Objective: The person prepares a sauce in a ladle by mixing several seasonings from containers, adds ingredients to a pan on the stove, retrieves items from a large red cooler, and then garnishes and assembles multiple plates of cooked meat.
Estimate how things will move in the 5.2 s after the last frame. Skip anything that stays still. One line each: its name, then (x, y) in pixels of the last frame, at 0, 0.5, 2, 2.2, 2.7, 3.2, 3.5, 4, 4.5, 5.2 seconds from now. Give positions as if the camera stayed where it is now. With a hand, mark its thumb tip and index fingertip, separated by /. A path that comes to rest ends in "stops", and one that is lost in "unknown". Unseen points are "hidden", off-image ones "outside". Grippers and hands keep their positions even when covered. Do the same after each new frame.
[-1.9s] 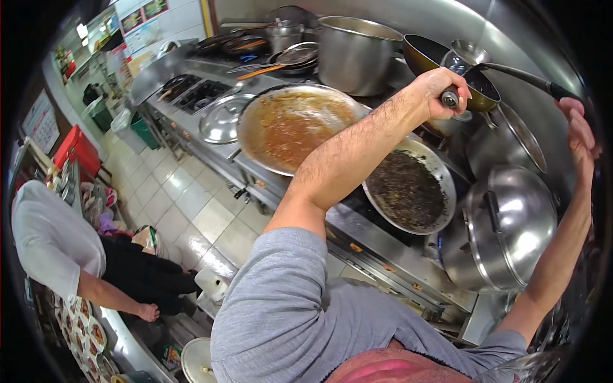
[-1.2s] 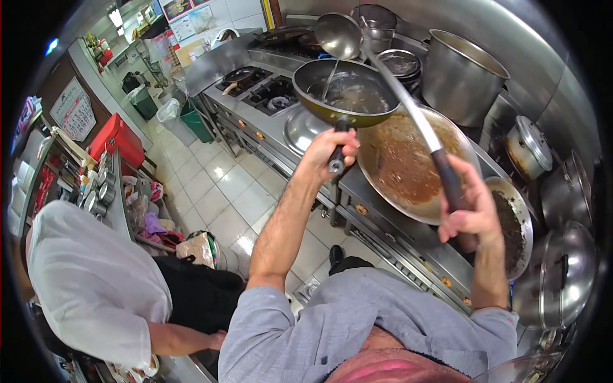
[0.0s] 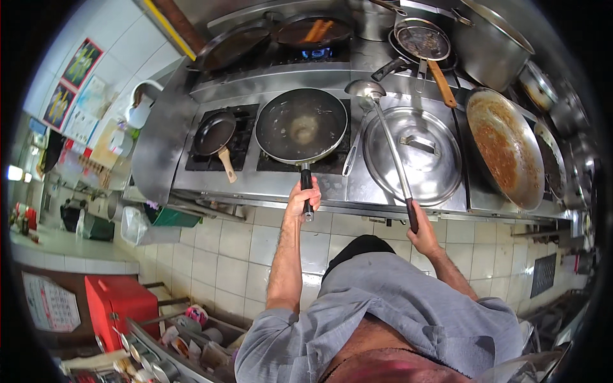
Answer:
long steel ladle with dark wooden handle: (393, 148) (381, 142) (211, 145) (211, 145) (211, 145) (211, 145) (203, 142) (184, 144) (156, 127) (115, 126)
round steel lid with handle: (413, 156) (413, 156) (413, 156) (412, 153) (417, 146) (400, 151) stops
left hand: (317, 191)/(315, 179) (297, 182)/(308, 178) (269, 197)/(284, 205) (264, 215)/(272, 225) (281, 224)/(283, 227) (204, 191)/(225, 191) (216, 186)/(218, 186) (186, 212)/(192, 205) (88, 241)/(95, 231) (76, 198)/(86, 191)
right hand: (413, 230)/(416, 201) (391, 223)/(397, 196) (371, 142)/(375, 133) (406, 147)/(411, 135) (419, 135)/(425, 126) (288, 195)/(309, 185) (285, 187)/(299, 172) (178, 181)/(188, 171) (145, 157)/(150, 150) (113, 149)/(117, 140)

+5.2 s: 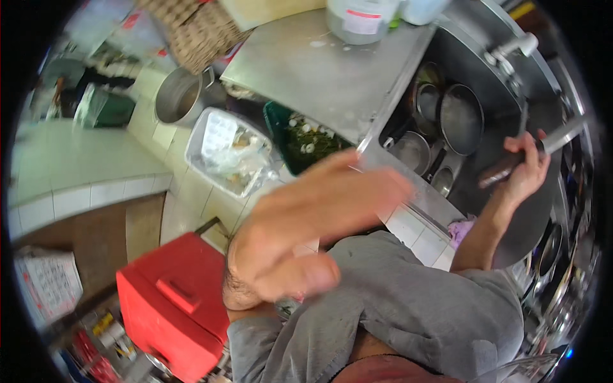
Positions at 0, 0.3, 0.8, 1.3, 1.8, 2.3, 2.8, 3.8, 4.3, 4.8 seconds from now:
long steel ladle with dark wooden handle: (565, 134) (486, 83) (253, 37) (274, 23) (293, 34) (276, 40) (309, 52) (272, 79) (230, 120) (217, 201)
dirty greenish frying pan: (427, 91) (427, 91) (427, 91) (434, 91) (466, 110) (459, 115) stops
small shallow steel bowl: (428, 101) (428, 101) (428, 101) (440, 106) (451, 110) (461, 115) (454, 111) stops
left hand: (327, 273)/(384, 187) (370, 135)/(385, 118) (308, 179)/(288, 162) (321, 158)/(302, 148) (322, 175)/(305, 161) (319, 176)/(298, 163) (327, 172)/(310, 163) (310, 192)/(291, 184) (305, 190)/(273, 172) (227, 289)/(221, 288)
right hand: (526, 136)/(536, 131) (430, 123)/(448, 105) (389, 117)/(389, 119) (427, 141)/(432, 148) (473, 143)/(478, 151) (436, 160)/(437, 163) (504, 88)/(510, 80) (417, 133)/(419, 133) (275, 179)/(261, 155) (236, 209)/(238, 208)

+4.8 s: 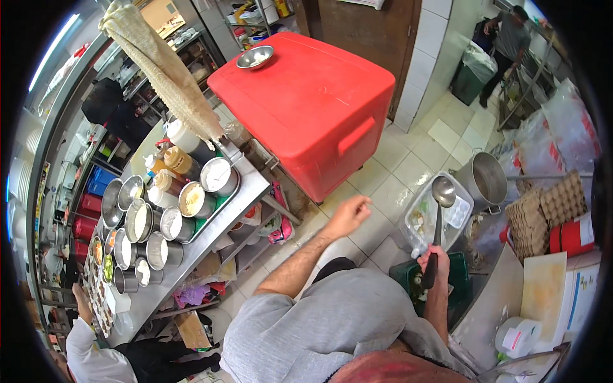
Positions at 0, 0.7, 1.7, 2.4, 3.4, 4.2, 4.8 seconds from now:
long steel ladle with dark wooden handle: (439, 228) (454, 178) outside outside outside outside (232, 376)
small steel ingredient bowl: (255, 57) (256, 57) (481, 374) outside hidden (480, 354) hidden
left hand: (369, 211)/(369, 204) (248, 67)/(252, 73) (496, 357)/(496, 350) outside unknown
right hand: (431, 245)/(431, 246) (443, 203)/(446, 198) outside outside outside outside (248, 367)/(235, 364)

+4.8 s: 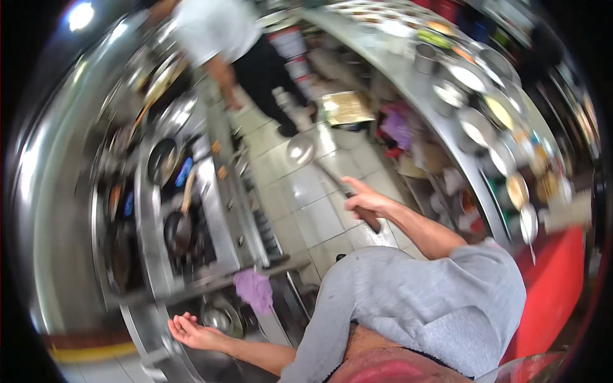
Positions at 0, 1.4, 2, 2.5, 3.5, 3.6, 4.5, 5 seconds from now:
long steel ladle with dark wooden handle: (330, 176) (453, 156) (462, 148) (461, 149) (476, 166) stops
metal seasoning spoon: (532, 247) (541, 221) (506, 162) (507, 164) (521, 200) stops
left hand: (179, 318)/(171, 318) (419, 117)/(415, 132) (440, 117)/(434, 129) (438, 117)/(433, 129) (459, 130)/(450, 141) stops
right hand: (347, 206)/(343, 182) (517, 250)/(521, 245) (492, 179)/(492, 176) (501, 186)/(496, 181) (516, 215)/(512, 212) (516, 215)/(511, 212) (512, 212)/(510, 210) (509, 214)/(507, 211)

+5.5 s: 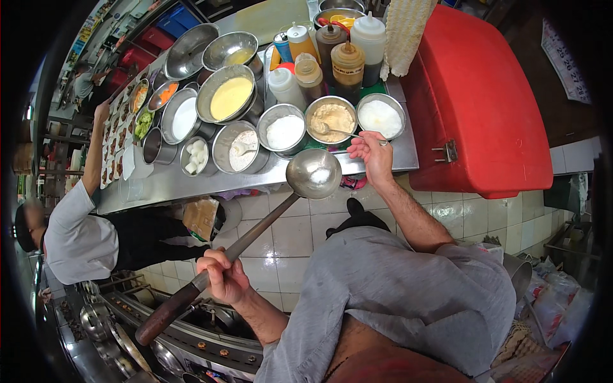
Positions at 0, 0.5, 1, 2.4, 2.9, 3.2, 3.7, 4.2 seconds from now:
long steel ladle with dark wooden handle: (259, 230) (259, 231) (262, 226) (288, 215) (268, 237) (240, 265) (218, 263) (211, 278)
metal seasoning spoon: (340, 132) (345, 133) (359, 136) (391, 143) (411, 134) stops
brown sauce squeeze bottle with tan cap: (348, 67) (348, 67) (348, 67) (348, 67) (348, 67) (349, 64) (318, 106) (320, 109)
left hand: (205, 268)/(219, 269) (206, 269)/(219, 270) (207, 262)/(220, 263) (232, 240)/(241, 242) (218, 271)/(228, 272) (203, 301)/(215, 299) (183, 306)/(196, 304) (191, 305)/(202, 302)
right hand: (367, 133)/(359, 134) (368, 133)/(360, 134) (384, 141)/(375, 141) (423, 162)/(415, 157) (349, 110)/(372, 91) (336, 78)/(360, 58) (330, 112)/(307, 96) (334, 116)/(307, 107)

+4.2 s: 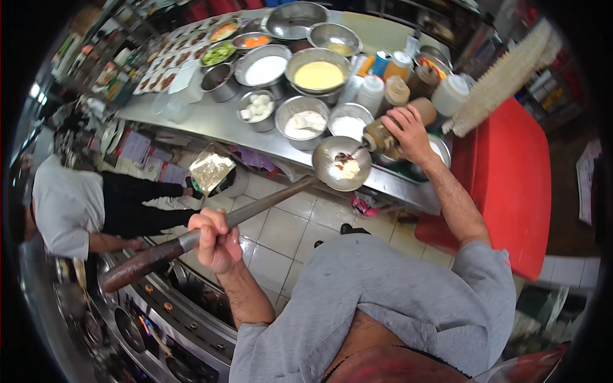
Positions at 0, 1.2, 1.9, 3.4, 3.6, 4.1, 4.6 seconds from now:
long steel ladle with dark wooden handle: (257, 207) (134, 296) (120, 311) (127, 317) (132, 311) (132, 311) hidden
brown sauce squeeze bottle with tan cap: (395, 126) hidden hidden hidden (432, 104) stops
left hand: (203, 229)/(213, 233) (137, 301)/(140, 303) (208, 318)/(204, 326) (245, 311)/(244, 311) (239, 309)/(237, 308) (205, 231)/(205, 229) (236, 127)/(236, 118)
right hand: (398, 139)/(385, 119) (157, 310)/(173, 320) (134, 286)/(130, 289) (145, 304)/(138, 304) (153, 263)/(141, 258) (265, 105)/(263, 101) (266, 109)/(268, 102)

